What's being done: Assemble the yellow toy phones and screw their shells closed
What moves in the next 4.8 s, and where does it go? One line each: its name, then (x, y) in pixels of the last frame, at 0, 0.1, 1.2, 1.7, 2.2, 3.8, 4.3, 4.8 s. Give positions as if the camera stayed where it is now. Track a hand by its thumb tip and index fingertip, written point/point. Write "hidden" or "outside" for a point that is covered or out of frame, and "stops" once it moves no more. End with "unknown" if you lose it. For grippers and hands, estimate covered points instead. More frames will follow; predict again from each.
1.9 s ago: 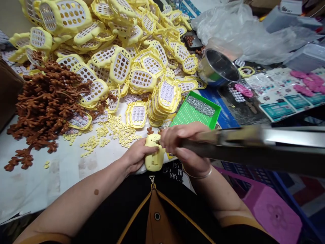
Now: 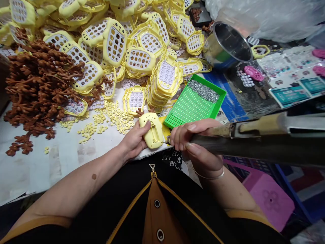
yellow toy phone with brown antlers: (152, 130) (152, 130) (153, 131) (153, 132) (152, 132) (153, 132) (153, 132) (121, 165)
electric screwdriver: (254, 139) (255, 136) (248, 140) (244, 175) (266, 88) (236, 186) (244, 179) (277, 186)
left hand: (153, 121)/(152, 115) (153, 121)/(152, 116) (153, 122)/(153, 118) (155, 123)/(154, 119) (155, 124)/(153, 119) (156, 124)/(153, 118) (157, 125)/(153, 119) (118, 175)/(128, 148)
right hand: (186, 149)/(192, 133) (189, 148)/(193, 135) (178, 153)/(182, 137) (172, 166)/(177, 162) (193, 104)/(201, 90) (159, 171)/(164, 172) (174, 176)/(178, 166) unknown

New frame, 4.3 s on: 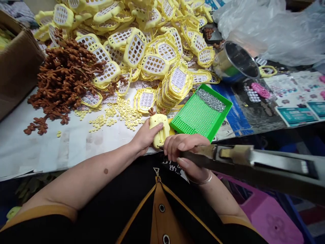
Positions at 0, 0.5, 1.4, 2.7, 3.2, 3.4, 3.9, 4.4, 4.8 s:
yellow toy phone with brown antlers: (159, 130) (130, 150) (51, 166) outside hidden hidden hidden hidden hidden
electric screwdriver: (246, 167) (276, 173) hidden hidden hidden hidden hidden hidden hidden
yellow toy phone back shell: hidden hidden hidden hidden hidden hidden outside outside (51, 152)
green and brown circuit board: hidden hidden hidden hidden hidden hidden outside (20, 140) (75, 178)
left hand: (165, 123)/(160, 118) (128, 157)/(137, 137) (38, 160)/(54, 151) outside outside outside unknown

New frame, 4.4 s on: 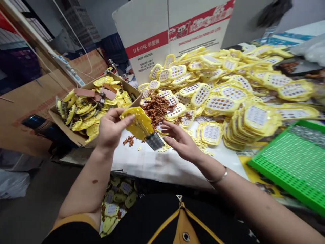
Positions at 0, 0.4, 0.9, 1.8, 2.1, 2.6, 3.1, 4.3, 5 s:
yellow toy phone back shell: (137, 123) (164, 152) (149, 145) (167, 162) (171, 167) (173, 166) (178, 170) (169, 168) (173, 178)
green and brown circuit board: (155, 141) (182, 173) (173, 165) (183, 179) (188, 184) (190, 185) hidden (198, 184) (187, 151)
small round black speaker: hidden hidden hidden hidden (180, 156) (180, 157) (181, 159) (170, 157) (176, 164)
left hand: (134, 115)/(128, 112) (163, 165)/(166, 128) (132, 144)/(152, 121) (164, 157)/(177, 144) (166, 153)/(183, 149) (165, 150)/(182, 152) (170, 155)/(190, 162) (177, 157)/(173, 155) (184, 168)/(181, 165)
right hand: (165, 138)/(160, 127) (175, 146)/(168, 149) (179, 163)/(167, 168) (189, 172)/(179, 166) (185, 164)/(180, 158) (186, 163)/(184, 157) (187, 163)/(181, 158) (204, 201)/(185, 176) (184, 151)/(186, 158)

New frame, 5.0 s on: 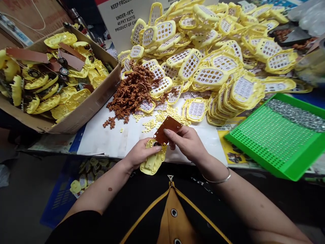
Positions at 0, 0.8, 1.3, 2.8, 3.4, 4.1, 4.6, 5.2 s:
yellow toy phone back shell: (153, 158) (153, 158) (153, 158) (151, 152) (151, 151) (150, 150) (148, 152) (145, 152)
green and brown circuit board: (168, 130) (169, 137) (168, 136) (154, 151) (152, 152) (151, 151) (150, 154) (148, 154)
small round black speaker: (156, 144) (156, 145) (155, 144) (150, 139) (149, 138) (148, 138) (147, 140) (144, 141)
left hand: (164, 148)/(162, 145) (162, 149)/(161, 146) (160, 150)/(160, 148) (155, 146)/(157, 139) (153, 144)/(155, 136) (152, 145)/(154, 136) (148, 148)/(153, 139) (137, 153)/(150, 140)
right hand: (164, 130)/(167, 137) (169, 142)/(175, 135) (168, 139)/(164, 127) (161, 159)/(155, 159) (155, 161)/(152, 159) (154, 158)/(152, 158) (149, 166)/(149, 157) (147, 166)/(148, 157)

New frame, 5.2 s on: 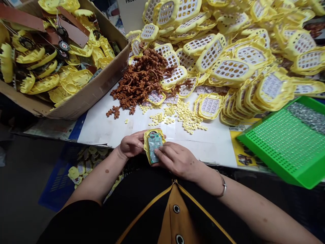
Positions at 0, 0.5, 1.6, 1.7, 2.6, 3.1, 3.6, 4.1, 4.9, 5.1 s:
yellow toy phone back shell: (154, 146) (155, 144) (166, 137) (166, 138) (166, 137) (213, 143) (252, 159) stops
green and brown circuit board: (155, 148) (157, 149) (167, 138) (166, 139) (166, 138) (213, 145) (252, 160) (255, 159) stops
small round black speaker: (153, 134) hidden (167, 126) (166, 127) (165, 127) (220, 131) (263, 150) (265, 150) stops
left hand: (145, 147)/(159, 134) (161, 141)/(162, 131) (175, 139)/(171, 129) (175, 139)/(171, 129) (177, 138)/(169, 127) (232, 150)/(219, 137) (277, 170)/(261, 154) (280, 169)/(260, 153) (273, 169)/(269, 156) (275, 170)/(270, 157)
right hand: (154, 161)/(155, 152) (153, 163)/(156, 132) (170, 143)/(168, 122) (171, 142)/(167, 123) (170, 140)/(164, 124) unknown

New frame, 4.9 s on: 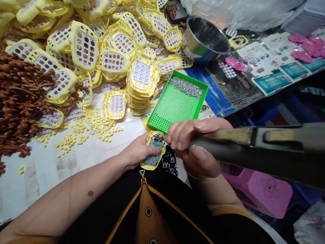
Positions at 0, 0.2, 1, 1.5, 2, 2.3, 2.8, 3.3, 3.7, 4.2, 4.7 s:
electric screwdriver: (254, 149) (251, 147) (258, 149) (263, 151) (308, 130) (298, 124) (282, 128) (224, 186) (215, 175) (205, 172) (204, 167)
yellow toy phone back shell: (153, 150) (153, 151) (153, 151) (153, 151) (153, 149) (153, 149) (144, 144) (137, 140) stops
green and brown circuit board: (154, 152) (153, 152) (153, 152) (153, 153) (153, 151) (153, 150) (144, 146) (138, 142) (138, 142) (136, 144) (136, 143)
small round black speaker: (158, 138) (158, 138) (158, 138) (158, 138) (157, 136) (157, 136) (144, 131) (135, 128) stops

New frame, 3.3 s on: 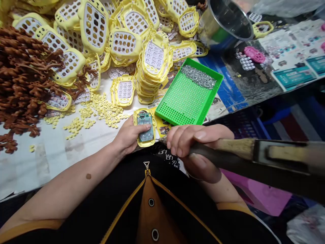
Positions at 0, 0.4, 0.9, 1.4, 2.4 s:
electric screwdriver: (256, 161) (246, 151) (239, 144) (237, 140) (255, 133)
yellow toy phone back shell: (145, 127) (145, 127) (144, 129) (143, 128) (138, 125)
green and brown circuit board: (145, 129) (146, 129) (144, 130) (143, 130) (138, 128)
left hand: (156, 128)/(151, 116) (155, 127)/(152, 118) (154, 128)/(153, 119) (153, 128)/(153, 118) (145, 134)/(147, 119)
right hand: (188, 160)/(199, 144) (180, 154)/(188, 137) (198, 162)/(208, 145) (199, 159)/(207, 140) (221, 149)/(225, 125)

